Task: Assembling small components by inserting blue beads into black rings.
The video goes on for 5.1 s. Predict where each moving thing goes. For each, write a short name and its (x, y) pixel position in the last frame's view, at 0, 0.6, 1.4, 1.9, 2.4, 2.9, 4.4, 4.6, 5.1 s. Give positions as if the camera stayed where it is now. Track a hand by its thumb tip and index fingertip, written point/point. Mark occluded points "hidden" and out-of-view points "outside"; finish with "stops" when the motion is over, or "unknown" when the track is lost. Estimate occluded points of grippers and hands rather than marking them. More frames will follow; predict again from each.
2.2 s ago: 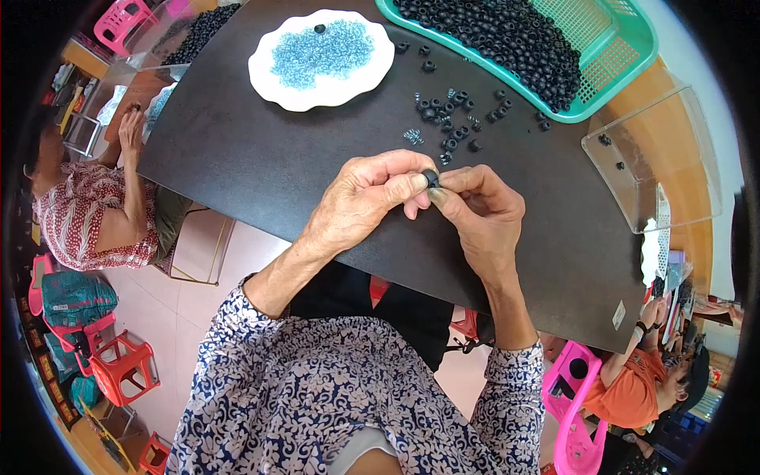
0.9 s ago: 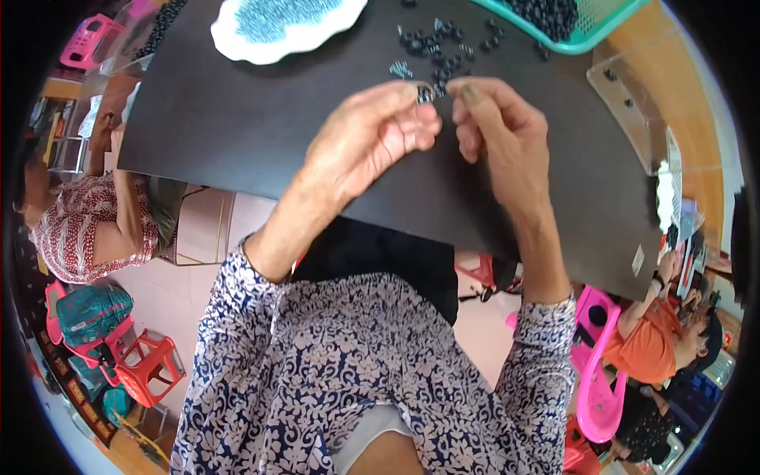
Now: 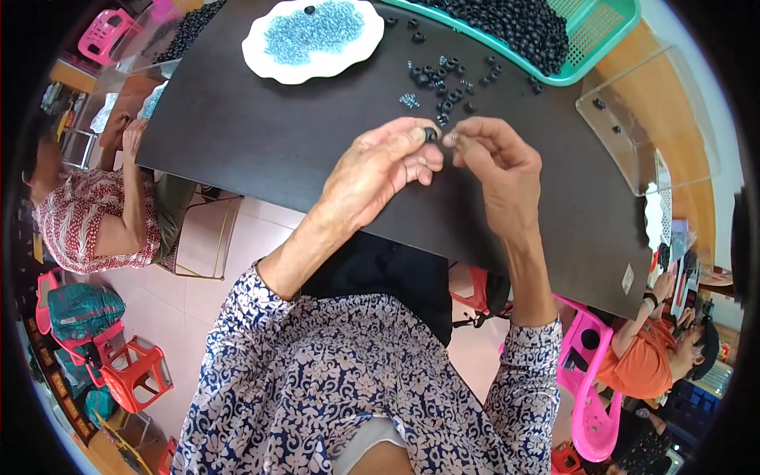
small black plug: (449, 140) hidden hidden hidden hidden hidden hidden (461, 203) (450, 149)
right hand: (461, 140)/(458, 127) (449, 136)/(447, 123) (439, 141)/(439, 129) (446, 142)/(450, 126) (447, 140)/(443, 131) (458, 150)/(455, 143) (425, 287)/(415, 272) (469, 211)/(460, 195) (458, 153)/(450, 137)

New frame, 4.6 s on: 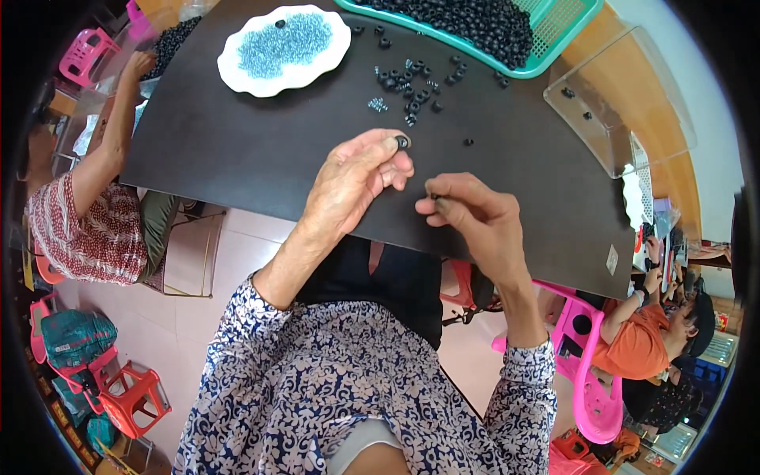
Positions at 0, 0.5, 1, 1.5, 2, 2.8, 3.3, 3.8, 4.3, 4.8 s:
black hollow ring bead: (401, 142) (403, 138) (398, 136) (403, 136) (405, 136) (407, 139) (413, 139) (420, 148) (415, 147) (409, 142)
small black plug: (432, 196) (419, 147) (426, 126) (419, 133) (418, 141) (417, 144) (421, 143) hidden hidden hidden
left hand: (388, 138)/(408, 141) (392, 134)/(411, 137) (384, 133)/(407, 134) (388, 131)/(410, 135) (392, 130)/(411, 137) (399, 140)/(412, 137) (404, 138)/(417, 139) (407, 139)/(427, 148) (404, 136)/(424, 142) (398, 136)/(422, 147)
right hand: (441, 204)/(430, 189) (427, 150)/(418, 135) (429, 133)/(425, 117) (426, 139)/(412, 126) (422, 151)/(421, 137) (421, 152)/(422, 142) (423, 152)/(426, 142) (424, 169)/(414, 135) (418, 156)/(412, 136) (410, 154)/(407, 133)

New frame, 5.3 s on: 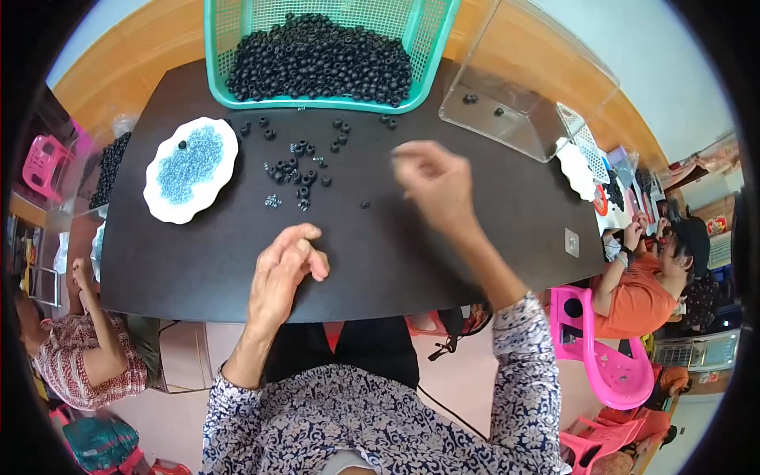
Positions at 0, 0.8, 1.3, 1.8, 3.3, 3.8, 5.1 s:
black hollow ring bead: (385, 119) (399, 120) (355, 162) (312, 218) (287, 251) (284, 249) (300, 243)
tiny blue spring: hidden hidden hidden hidden hidden (262, 202) (330, 237)
left hand: (297, 237)/(318, 235) (329, 257)/(336, 244) (316, 240)/(328, 235) (288, 219)/(309, 223) (276, 254)/(291, 254) (273, 254)/(287, 252) (288, 245)/(304, 242)
right hand: (403, 165)/(399, 156) (404, 125)/(410, 116) (356, 172)/(353, 157) (316, 228)/(305, 210) (292, 186)/(289, 179) (270, 198)/(259, 191) (341, 236)/(333, 227)

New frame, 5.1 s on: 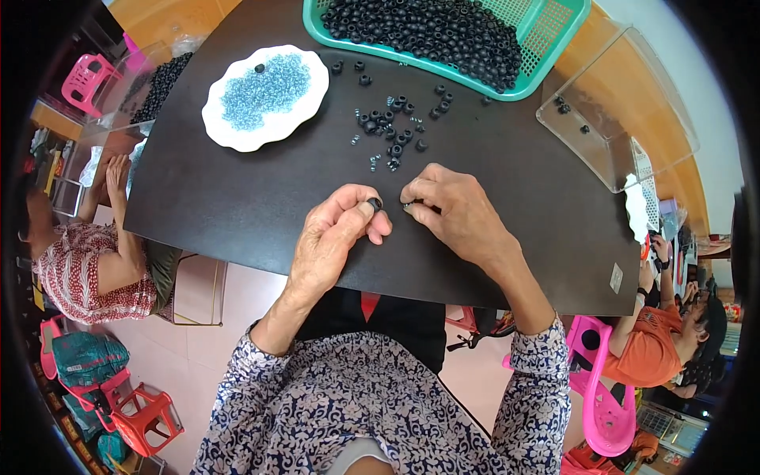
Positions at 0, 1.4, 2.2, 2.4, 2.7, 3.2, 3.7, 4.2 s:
right hand: (418, 207)/(412, 196) (390, 225)/(378, 202) (394, 219)/(387, 191) (469, 138)/(463, 127) (501, 88)/(494, 79) (503, 93)/(495, 86) (513, 103)/(510, 90) (497, 92)/(491, 77)

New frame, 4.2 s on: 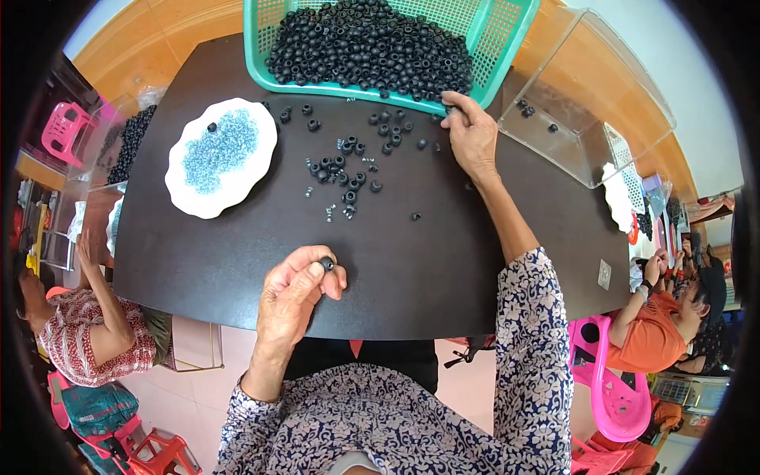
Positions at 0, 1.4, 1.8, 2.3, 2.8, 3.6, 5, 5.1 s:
black hollow ring bead: (325, 264) hidden (333, 258) (339, 256) (334, 260) (335, 255) (341, 257) (344, 260)
small black plug: hidden (444, 157) (416, 181) (366, 241) (352, 253) (344, 264) (348, 263) (351, 266)
right hand: (455, 111)/(446, 96) (456, 159)/(448, 151) (423, 188)/(420, 177) (380, 245)/(371, 229) (358, 262)/(349, 246) (347, 273)/(356, 261) stops

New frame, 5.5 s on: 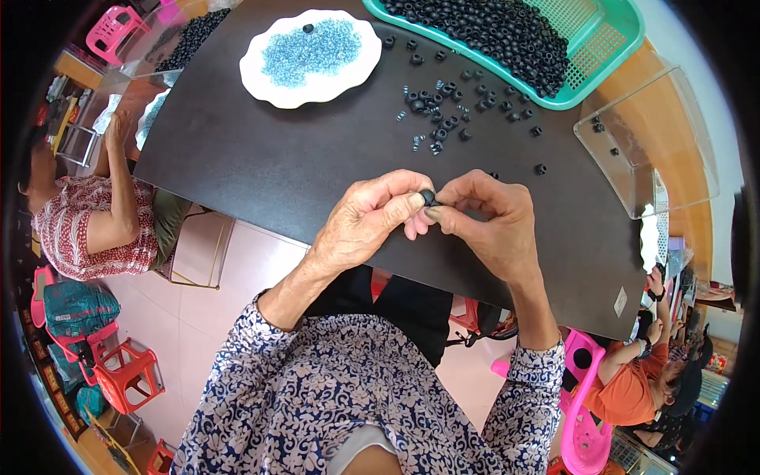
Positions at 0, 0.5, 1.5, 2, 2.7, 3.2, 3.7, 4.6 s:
black hollow ring bead: (426, 197) (429, 205) (426, 202) (417, 184) (424, 202) (424, 208) (422, 186) (460, 183)
left hand: (420, 196)/(433, 198) (419, 200)/(440, 198) (420, 198)/(434, 190) (408, 179)/(434, 185) (410, 191)/(430, 194) (417, 197)/(433, 201) (406, 173)/(426, 180) (407, 180)/(422, 180)
right hand: (435, 212)/(444, 205) (434, 222)/(432, 191) (426, 208)/(440, 199) (412, 205)/(421, 180) (426, 220)/(429, 194) (428, 211)/(429, 198) (426, 207)/(428, 177) (489, 181)/(487, 160)

